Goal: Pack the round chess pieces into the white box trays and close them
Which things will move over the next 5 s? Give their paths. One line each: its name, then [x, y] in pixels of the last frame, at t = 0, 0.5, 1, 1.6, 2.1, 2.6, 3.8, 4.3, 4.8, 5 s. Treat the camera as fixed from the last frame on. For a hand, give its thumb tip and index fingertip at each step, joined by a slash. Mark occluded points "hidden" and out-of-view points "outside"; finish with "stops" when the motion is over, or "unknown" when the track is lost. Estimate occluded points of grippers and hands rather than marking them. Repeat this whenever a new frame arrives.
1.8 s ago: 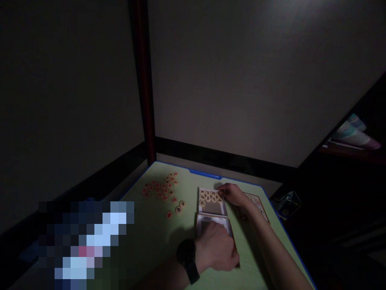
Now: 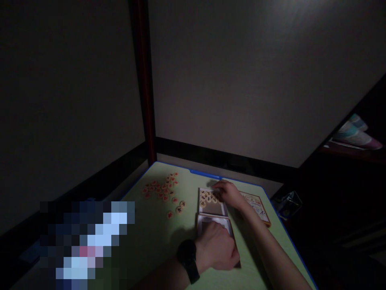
left hand: [237, 252]/[225, 249] [238, 252]/[226, 248] [239, 247]/[231, 242] [171, 215]/[169, 214] [173, 213]/[173, 205] [181, 210]/[181, 206] [154, 192]/[155, 192] [155, 196]/[157, 192] stops
right hand: [220, 192]/[210, 190] [225, 187]/[216, 186] [228, 187]/[218, 185] [227, 186]/[218, 185] [227, 185]/[219, 184] [225, 186]/[218, 185] [225, 192]/[220, 194] [227, 198]/[220, 200] [224, 196]/[219, 199] [223, 198]/[218, 199]

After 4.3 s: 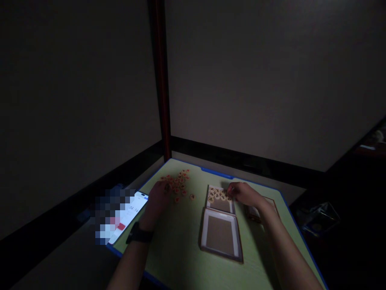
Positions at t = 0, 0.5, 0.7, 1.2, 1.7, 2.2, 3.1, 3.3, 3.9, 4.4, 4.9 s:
round wooden chess piece with black character: hidden hidden hidden [182, 172] [182, 172] [193, 181] [218, 200] [218, 199] hidden hidden hidden
left hand: [169, 187]/[170, 184] [168, 188]/[170, 183] [168, 188]/[169, 183] [164, 187]/[165, 183] [169, 194]/[169, 196] [169, 193]/[171, 193] [177, 193]/[176, 194] [179, 193]/[177, 194] [221, 205]/[222, 202] [212, 201]/[212, 202] [212, 202]/[212, 205]
right hand: [237, 197]/[229, 197] [233, 194]/[228, 197] [233, 196]/[227, 197] [234, 193]/[229, 194] [196, 178]/[191, 180] unknown

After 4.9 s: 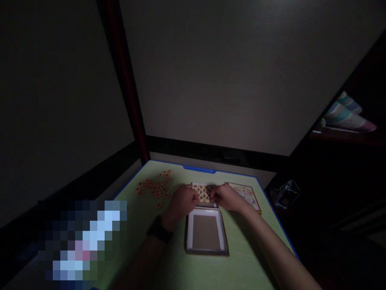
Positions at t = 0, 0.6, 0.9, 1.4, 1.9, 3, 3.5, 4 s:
left hand: [196, 200]/[197, 204] [220, 242]/[216, 242] [221, 242]/[216, 241] [222, 243]/[216, 243] [226, 248]/[216, 245] stops
right hand: [216, 200]/[211, 203] [218, 202]/[215, 210] [219, 203]/[218, 211] [219, 196]/[214, 202] unknown

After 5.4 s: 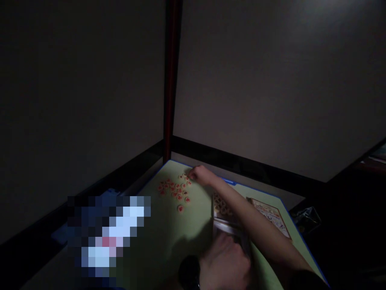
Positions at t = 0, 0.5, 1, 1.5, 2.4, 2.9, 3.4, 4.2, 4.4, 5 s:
round wooden chess piece with black character: [181, 176] [181, 176] [178, 176] [232, 208] [230, 211] [225, 213] [225, 214] hidden hidden hidden
round wooden chess piece with black character: [185, 193] [185, 193] [185, 193] [185, 193] [185, 193] [185, 193] [185, 193] [186, 194] [187, 194] [223, 211]
left hand: [247, 274]/[236, 269] [246, 259]/[245, 265] unknown
right hand: [195, 178]/[192, 182] [182, 176]/[181, 175] [179, 178]/[177, 179] [237, 212]/[231, 212] [241, 219]/[232, 222] [229, 219]/[225, 220] [230, 218]/[230, 227] [244, 199]/[238, 203] [246, 197]/[240, 200] [242, 201]/[238, 206]

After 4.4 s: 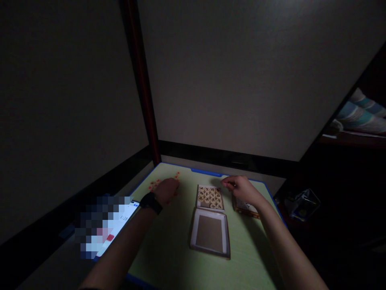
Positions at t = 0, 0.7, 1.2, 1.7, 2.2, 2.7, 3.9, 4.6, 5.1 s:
round wooden chess piece with black character: [176, 190] [206, 200] [204, 202] [204, 203] [203, 204] [203, 204] [203, 204] [203, 204] hidden
round wooden chess piece with black character: hidden hidden [158, 182] [156, 181] [154, 181] [180, 179] [205, 205] [200, 205] hidden
left hand: [175, 190]/[175, 193] [204, 203]/[205, 205] [202, 203]/[203, 209] [153, 179]/[156, 179] [152, 184]/[155, 184] [177, 182]/[179, 183] [210, 204]/[205, 208] [240, 279]/[230, 259] [225, 249]/[220, 243]
right hand: [225, 185]/[221, 188] [223, 189]/[220, 194] [218, 199]/[213, 204] [208, 206]/[203, 211] [217, 194]/[212, 197] [220, 193]/[214, 196] [222, 193]/[216, 192] [220, 194]/[213, 192] [201, 190]/[196, 189]

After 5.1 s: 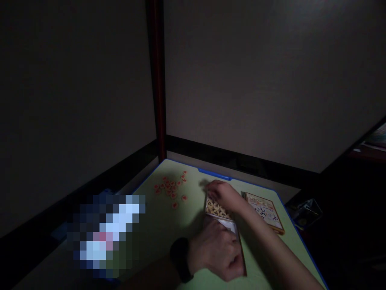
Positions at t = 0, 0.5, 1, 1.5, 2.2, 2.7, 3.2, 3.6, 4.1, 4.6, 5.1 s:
round wooden chess piece with red character: [185, 173] [185, 173] [184, 172] [192, 180] [209, 183] [209, 187] hidden hidden hidden hidden hidden
round wooden chess piece with red character: hidden hidden hidden [196, 186] [196, 186] [196, 186] [197, 184] [186, 181] hidden hidden hidden
left hand: [238, 264]/[232, 256] [176, 182]/[175, 180] [180, 187]/[177, 181] [187, 191]/[189, 187] [185, 189]/[187, 185] [185, 189]/[187, 184] [184, 188]/[185, 184] [171, 186]/[175, 181] [174, 186]/[179, 185] [176, 186]/[180, 186] [182, 185]/[185, 185]
right hand: [211, 193]/[204, 191] [191, 194]/[186, 195] [193, 178]/[184, 172] [196, 187]/[191, 187] [210, 186]/[209, 186] [213, 193]/[210, 188] [198, 185]/[196, 187] [189, 182]/[182, 182] [189, 190]/[183, 190] [184, 191]/[179, 187] [182, 190]/[181, 183]

